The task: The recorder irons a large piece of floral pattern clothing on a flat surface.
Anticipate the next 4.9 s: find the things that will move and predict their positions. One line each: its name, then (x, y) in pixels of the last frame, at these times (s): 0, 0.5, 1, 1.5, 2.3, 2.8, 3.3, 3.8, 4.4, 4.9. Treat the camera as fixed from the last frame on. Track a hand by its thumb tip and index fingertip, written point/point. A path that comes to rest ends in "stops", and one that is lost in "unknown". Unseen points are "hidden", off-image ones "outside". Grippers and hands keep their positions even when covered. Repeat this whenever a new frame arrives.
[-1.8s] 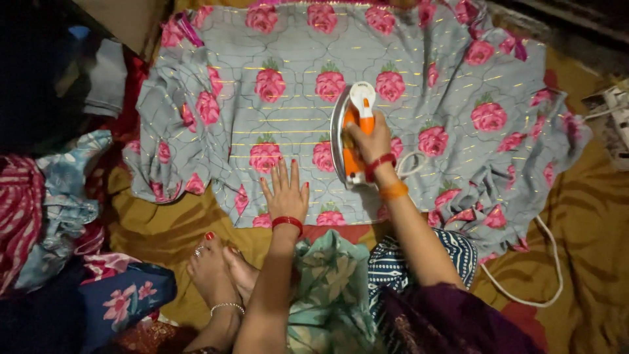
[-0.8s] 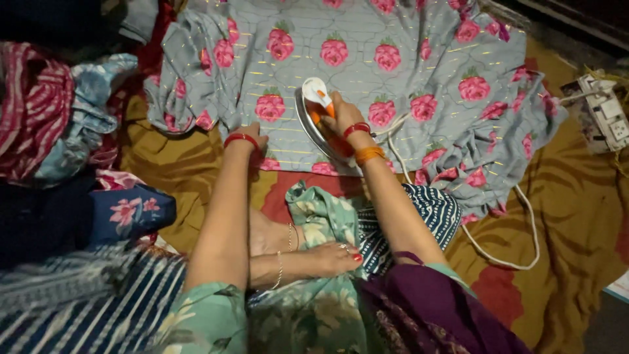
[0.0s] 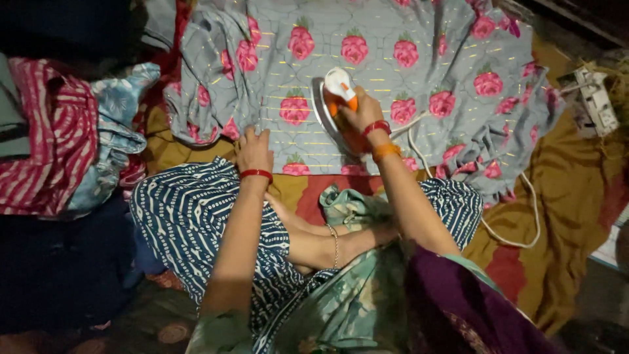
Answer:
orange and white electric iron: (340, 108) (307, 140) (315, 124) (299, 115) (331, 110) (343, 127) (351, 64) (347, 68) (348, 5) outside
left hand: (270, 152)/(267, 131) (274, 158)/(268, 126) (266, 158)/(265, 125) (264, 156)/(264, 125) (297, 143)/(292, 113) (311, 125)/(303, 100) (319, 118)/(310, 91) (318, 119)/(310, 92) (323, 92)/(313, 62) (322, 95)/(313, 68)
right hand: (342, 106)/(354, 93) (309, 138)/(325, 127) (314, 120)/(329, 107) (300, 112)/(313, 101) (333, 101)/(350, 99) (343, 118)/(362, 113) (352, 53)/(371, 55) (348, 58)/(365, 52) outside outside

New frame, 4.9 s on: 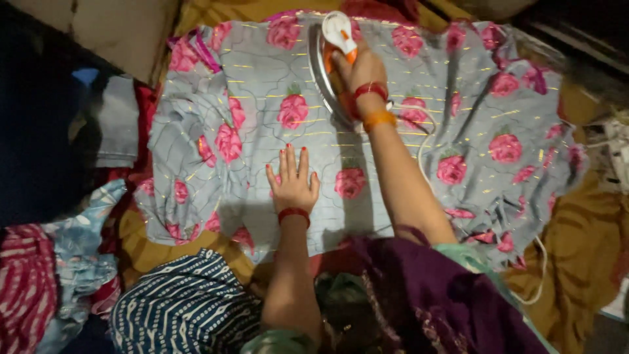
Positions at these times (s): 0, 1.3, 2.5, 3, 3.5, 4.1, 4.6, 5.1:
orange and white electric iron: (336, 69) (363, 73) (421, 54) (408, 86) (425, 57) (391, 79) (382, 65) (357, 67)
right hand: (335, 54)/(355, 42) (365, 57)/(384, 58) (426, 30)/(444, 35) (415, 67)/(433, 70) (428, 38)/(446, 42) (394, 62)/(411, 59) (382, 48)/(402, 45) (359, 50)/(378, 47)

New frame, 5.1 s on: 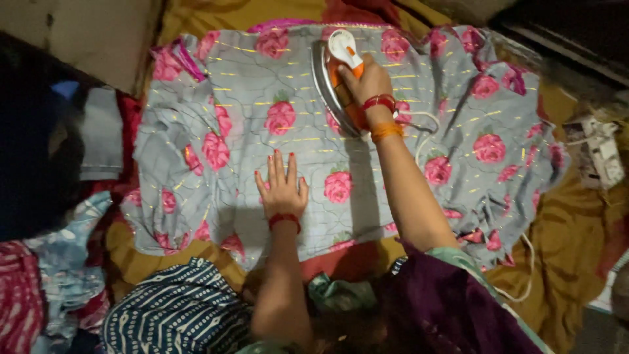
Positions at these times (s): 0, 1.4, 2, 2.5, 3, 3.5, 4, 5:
orange and white electric iron: (340, 83) (295, 72) (288, 54) (297, 89) (311, 59) (304, 91) (343, 55) (374, 63)
left hand: (302, 179)/(290, 153) (303, 178)/(292, 153) (300, 176)/(289, 151) (297, 176)/(286, 151) (309, 185)/(299, 161) (292, 177)/(279, 151) (313, 184)/(303, 159) (311, 183)/(302, 156)
right hand: (340, 68)/(359, 64) (292, 61)/(309, 50) (285, 41)/(303, 34) (293, 75)/(313, 70) (305, 43)/(325, 38) (302, 76)/(319, 69) (339, 36)/(359, 34) (376, 50)/(392, 44)

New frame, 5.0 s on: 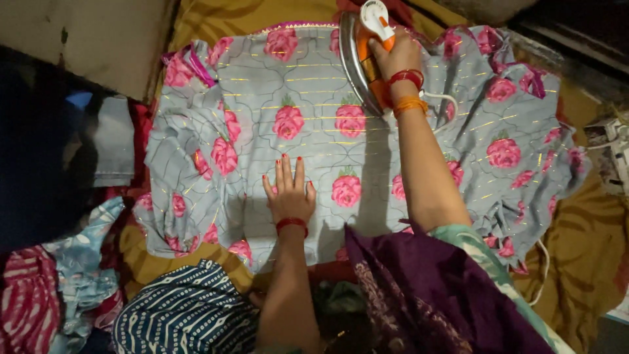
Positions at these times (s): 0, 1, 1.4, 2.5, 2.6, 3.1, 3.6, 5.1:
orange and white electric iron: (369, 59) (397, 61) (396, 106) (380, 115) (375, 107) (363, 81) (342, 97) (302, 74)
right hand: (370, 45)/(386, 38) (400, 44)/(417, 45) (401, 88)/(417, 89) (382, 99)/(397, 96) (378, 90)/(395, 88) (363, 64)/(382, 58) (342, 84)/(360, 74) (296, 53)/(320, 48)

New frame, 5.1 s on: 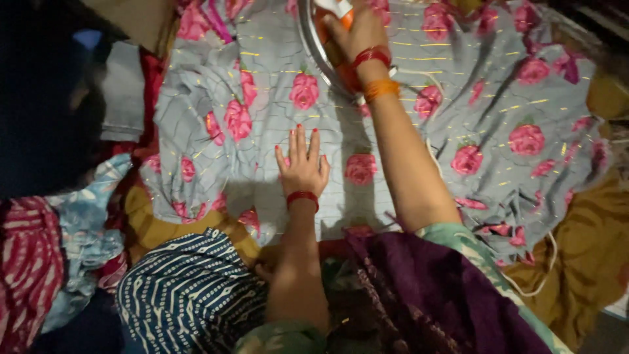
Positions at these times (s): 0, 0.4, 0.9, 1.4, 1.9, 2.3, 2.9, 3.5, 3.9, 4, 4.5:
orange and white electric iron: (330, 44) (337, 88) (346, 37) (354, 95) (368, 54) (373, 94) (387, 54) (367, 74) (368, 61) (364, 79) (353, 71)
right hand: (328, 19)/(354, 17) (335, 75)/(359, 68) (343, 20)/(368, 16) (355, 83)/(377, 77) (369, 36)/(394, 31) (376, 82)/(399, 80) (388, 32)/(407, 25) (367, 62)/(389, 53) (367, 47)/(389, 37) (362, 68)/(383, 60) (353, 59)/(375, 49)

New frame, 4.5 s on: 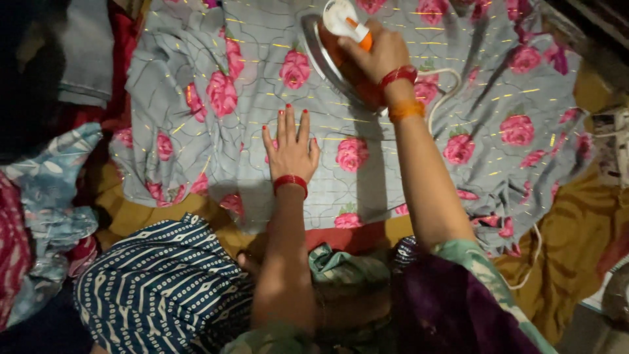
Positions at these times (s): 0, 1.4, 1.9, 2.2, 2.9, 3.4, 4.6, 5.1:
orange and white electric iron: (340, 55) (402, 51) (406, 50) (396, 43) (354, 30) (336, 81) (305, 192) (287, 175)
left hand: (313, 141)/(303, 111) (313, 145)/(304, 114) (313, 144)/(305, 112) (315, 142)/(306, 111) (317, 136)/(307, 105) (306, 152)/(297, 122) (271, 227)/(244, 186) (268, 225)/(246, 182)
right hand: (341, 42)/(364, 33) (408, 28)/(427, 19) (415, 26)/(431, 22) (400, 16)/(419, 13) (355, 7)/outside (334, 67)/(356, 57) (301, 189)/(320, 175) (283, 168)/(306, 157)

